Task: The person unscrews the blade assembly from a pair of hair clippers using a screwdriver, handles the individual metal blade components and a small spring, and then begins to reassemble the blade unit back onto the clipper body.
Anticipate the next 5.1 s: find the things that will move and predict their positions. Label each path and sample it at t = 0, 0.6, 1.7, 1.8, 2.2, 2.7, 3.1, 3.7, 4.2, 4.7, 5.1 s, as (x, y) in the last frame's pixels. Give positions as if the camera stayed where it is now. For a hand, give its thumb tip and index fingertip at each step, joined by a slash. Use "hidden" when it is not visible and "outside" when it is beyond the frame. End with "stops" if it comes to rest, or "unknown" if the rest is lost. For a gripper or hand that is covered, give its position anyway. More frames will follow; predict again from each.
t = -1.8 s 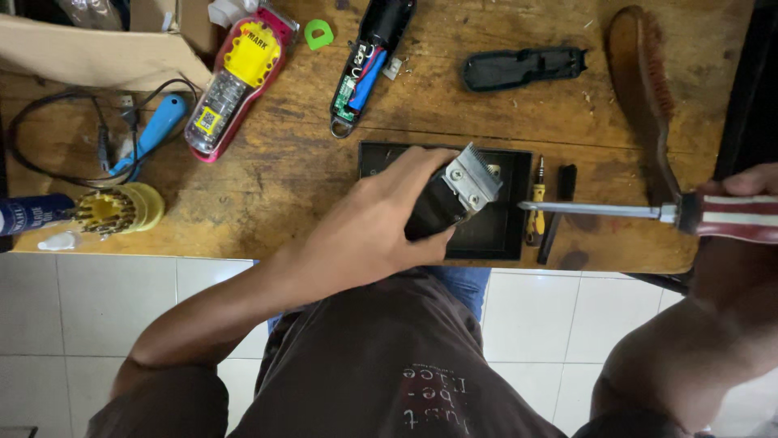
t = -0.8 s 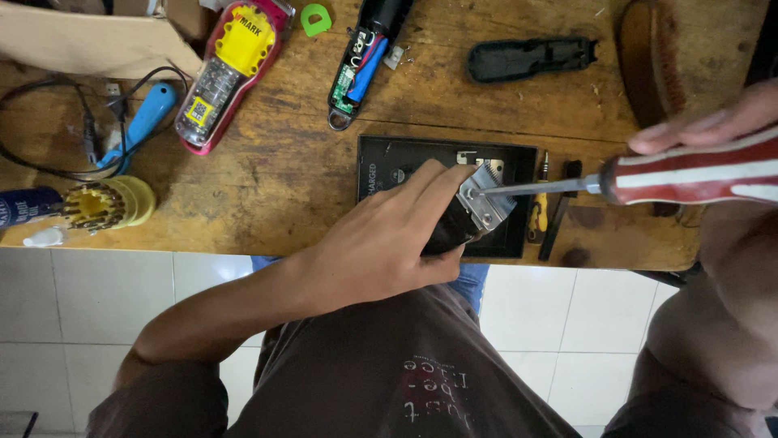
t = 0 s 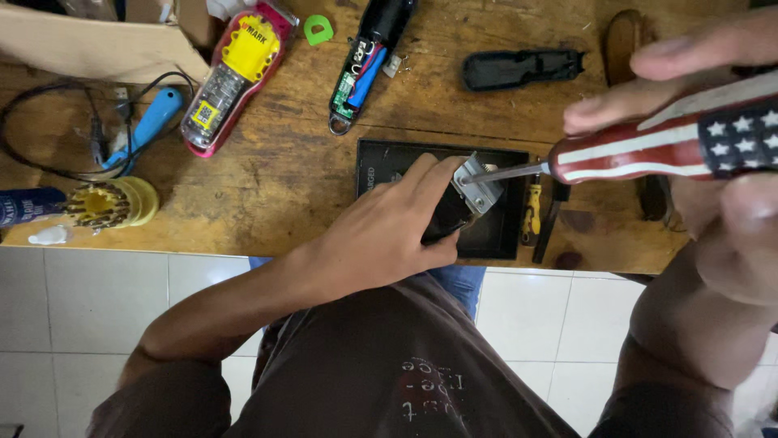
black hair clipper with silver blade: (459, 201) (457, 196) (460, 192) (462, 194) (461, 192) (455, 184) (456, 189) (459, 187) (457, 189) stops
American flag screwdriver: (620, 153) (621, 147) (620, 148) (620, 148) (621, 141) (614, 117) (614, 110) (614, 108) (607, 114) (618, 120) (613, 119)
small blade screw: (464, 180) (461, 176) (466, 171) (466, 172) (463, 173) (453, 164) (459, 169) (457, 168) (455, 175) (463, 176) (463, 176)
left hand: (459, 243)/(455, 160) (458, 238)/(454, 152) (460, 236)/(454, 149) (461, 237)/(453, 152) (461, 236)/(452, 150) (457, 227)/(450, 134) (455, 232)/(448, 143) (458, 231)/(451, 143) (460, 234)/(454, 146) (462, 239)/(457, 151) (460, 242)/(456, 152)
right hand: (680, 172)/(613, 139) (679, 120)/(644, 80) (747, 112)/(671, 61) (730, 160)/(677, 130) (730, 125)/(675, 77) (743, 103)/(674, 36) (678, 117)/(654, 54) (732, 101)/(681, 22) (715, 123)/(665, 61) (750, 101)/(667, 7) (705, 98)/(655, 31)

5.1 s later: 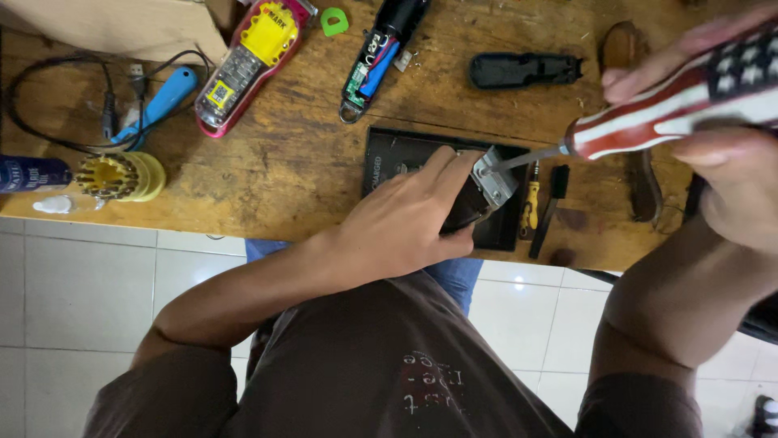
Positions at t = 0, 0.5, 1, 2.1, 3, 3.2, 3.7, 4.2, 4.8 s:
American flag screwdriver: (630, 125) (645, 135) (628, 128) (629, 141) (631, 145) (632, 144) (635, 140) (637, 128) (633, 134)
left hand: (471, 239)/(474, 152) (478, 240)/(481, 150) (476, 237)/(475, 148) (467, 229)/(466, 147) (471, 234)/(485, 132) (473, 230)/(482, 126) (476, 235)/(487, 132) (473, 240)/(484, 135) (473, 234)/(481, 133)
right hand: (717, 108)/(671, 49) (697, 102)/(666, 74) (751, 162)/(695, 70) (693, 167)/(699, 42) (665, 128)/(624, 110) (659, 135)/(618, 116) (736, 144)/(662, 82) (727, 130)/(691, 55) (743, 135)/(702, 56)

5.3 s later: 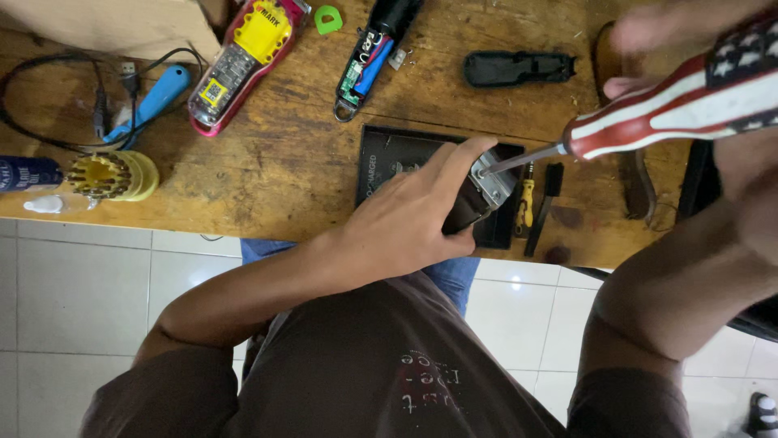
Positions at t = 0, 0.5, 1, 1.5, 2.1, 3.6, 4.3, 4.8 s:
American flag screwdriver: (627, 124) (624, 143) (630, 125) (634, 129) (632, 128) (626, 137) (631, 139) (628, 145)
left hand: (474, 239)/(486, 133) (470, 235)/(479, 126) (474, 234)/(485, 131) (474, 238)/(483, 133) (470, 223)/(473, 122) (461, 226)/(464, 130) (461, 231)/(464, 133) (464, 232)/(468, 132)
right hand: (743, 135)/(686, 52) (760, 139)/(712, 55) (747, 143)/(697, 54) (765, 123)/(708, 39) (745, 87)/(690, 73) (737, 126)/(660, 92) (740, 142)/(671, 88) (723, 144)/(667, 93)

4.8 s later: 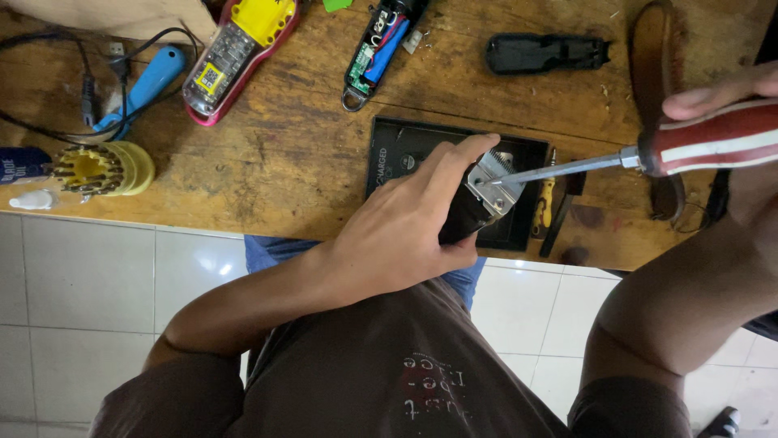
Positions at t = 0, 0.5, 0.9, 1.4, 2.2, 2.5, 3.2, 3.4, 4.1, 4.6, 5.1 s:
black hair clipper with silver blade: (480, 201) (483, 210) (487, 214) (488, 219) (490, 227) (490, 227) (488, 224) (488, 225) (488, 225) (459, 203) (397, 161)
American flag screwdriver: (671, 150) (673, 153) (684, 169) (681, 170) (685, 185) (682, 181) (687, 176) (686, 175) (691, 177) (667, 160) (588, 151)
small blade screw: (487, 183) (485, 190) (488, 197) (491, 204) (492, 216) (490, 217) (499, 210) (499, 211) (498, 210) hidden hidden
left hand: (476, 242)/(488, 134) (480, 251)/(493, 140) (482, 255)/(497, 146) (487, 258)/(501, 147) (480, 271)/(498, 156) (480, 271)/(500, 155) (487, 265)/(492, 187) (482, 267)/(489, 193) (479, 268)/(486, 192) (467, 240)/(464, 159) (413, 199)/(382, 109)
right hand: outside/(727, 90) outside/(735, 99) (771, 150)/(729, 104) (761, 148)/(726, 103) (758, 146)/(724, 107) (752, 142)/(720, 104) (751, 139)/(722, 103) (755, 137)/(725, 104) (757, 128)/(732, 94) (762, 138)/(747, 100) (666, 144)/(686, 114)

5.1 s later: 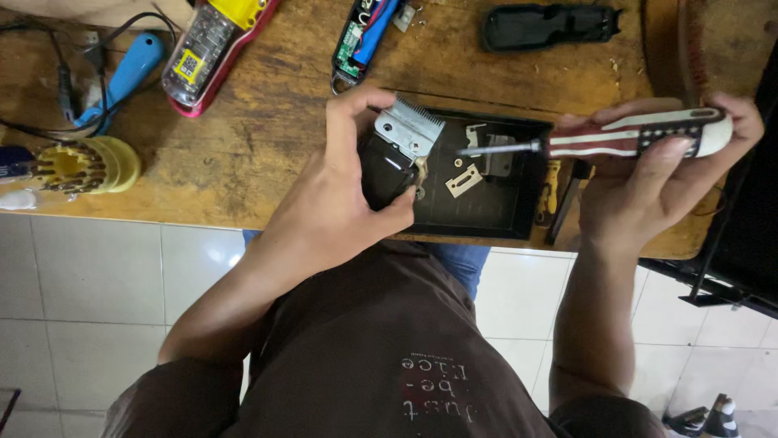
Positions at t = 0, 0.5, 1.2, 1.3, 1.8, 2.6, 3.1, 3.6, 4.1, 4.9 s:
black hair clipper with silver blade: (397, 152) (398, 153) (395, 154) (397, 154) (408, 167) (469, 207) (477, 212) (478, 217) (481, 218) (475, 214)
American flag screwdriver: (602, 140) (638, 147) (588, 115) (585, 116) (633, 142) (681, 172) (679, 177) (679, 181) (676, 186) (711, 220)
small blade screw: hidden hidden hidden hidden (461, 165) (481, 199) (479, 200) hidden hidden hidden
left hand: (415, 193)/(382, 96) (417, 192)/(378, 101) (413, 197)/(373, 97) (417, 197)/(374, 101) (420, 205)/(390, 104) (465, 245)/(456, 164) (471, 255)/(466, 176) (475, 259)/(475, 197) (474, 261)/(488, 198) (472, 256)/(484, 187)
right hand: (687, 134)/(711, 101) (729, 124)/(765, 89) (633, 105)/(677, 70) (636, 102)/(679, 66) (769, 131)/outside (749, 170)/(766, 135) (732, 180)/(752, 146) (712, 187)/(736, 156) (702, 194)/(728, 164) (717, 239)/(750, 214)

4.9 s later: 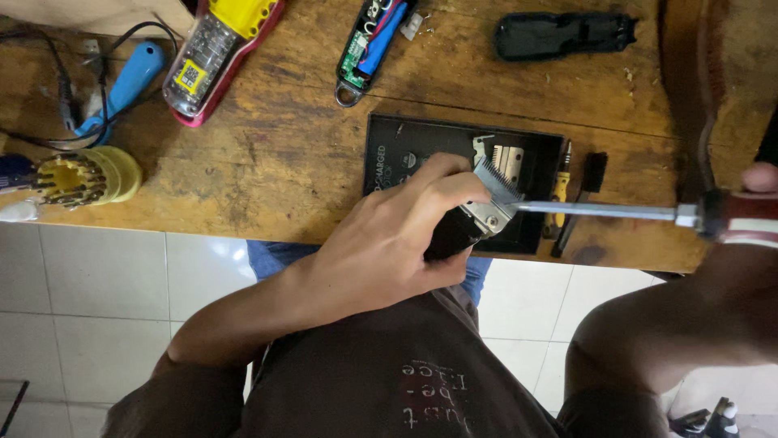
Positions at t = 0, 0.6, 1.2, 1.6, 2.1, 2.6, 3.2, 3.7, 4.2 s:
black hair clipper with silver blade: (470, 219) (459, 213) (454, 213) (416, 183) (399, 157) (389, 141) (429, 170) (468, 217) (454, 203)
American flag screwdriver: (717, 218) (569, 241) (593, 212) (643, 144) (524, 169) (520, 171) (563, 183) (598, 261) (614, 232)
small blade screw: hidden (463, 189) (490, 196) (550, 157) hidden hidden hidden hidden hidden
left hand: (469, 261)/(478, 192) (461, 252)/(451, 167) (466, 252)/(457, 147) (470, 252)/(452, 164) (467, 201)/(428, 133) (460, 178)/(421, 117) (484, 229)/(437, 123) (489, 246)/(465, 156) (505, 251)/(451, 127)
right hand: (723, 238)/(758, 211) (498, 228)/(515, 191) (512, 212)/(535, 185) (573, 145)/(606, 118) (476, 174)/(481, 143) (475, 183)/(486, 160) (505, 196)/(510, 172) (523, 269)/(533, 222) (538, 222)/(551, 188)

